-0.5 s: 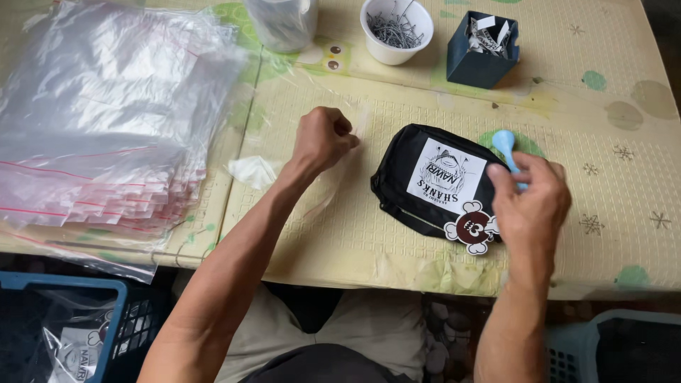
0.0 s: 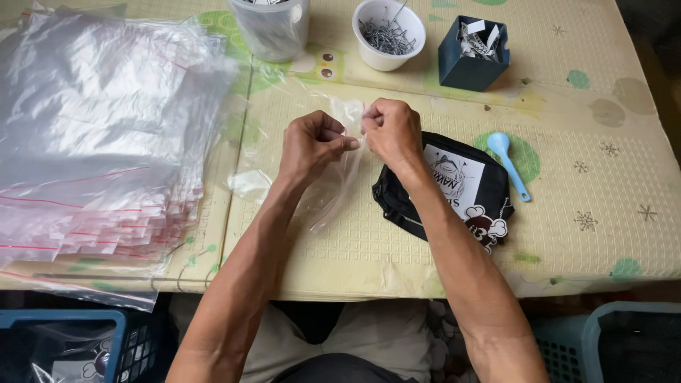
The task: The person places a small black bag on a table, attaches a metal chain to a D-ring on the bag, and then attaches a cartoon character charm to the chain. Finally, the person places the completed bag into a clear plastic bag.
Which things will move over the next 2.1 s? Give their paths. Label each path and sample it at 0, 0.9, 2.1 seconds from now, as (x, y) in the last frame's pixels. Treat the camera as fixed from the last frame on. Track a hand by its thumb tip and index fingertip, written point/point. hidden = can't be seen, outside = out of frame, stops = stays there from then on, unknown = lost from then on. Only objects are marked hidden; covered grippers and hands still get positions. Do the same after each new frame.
black pouch with white label and skull charm: (452, 186) (452, 186) (432, 173)
clear plastic zip bag: (293, 160) (310, 144) (309, 131)
left hand: (357, 145)/(341, 134) (352, 162)/(359, 126) (340, 152)/(364, 125)
right hand: (366, 121)/(363, 120) (513, 206)/(509, 198) (466, 183)/(472, 168)

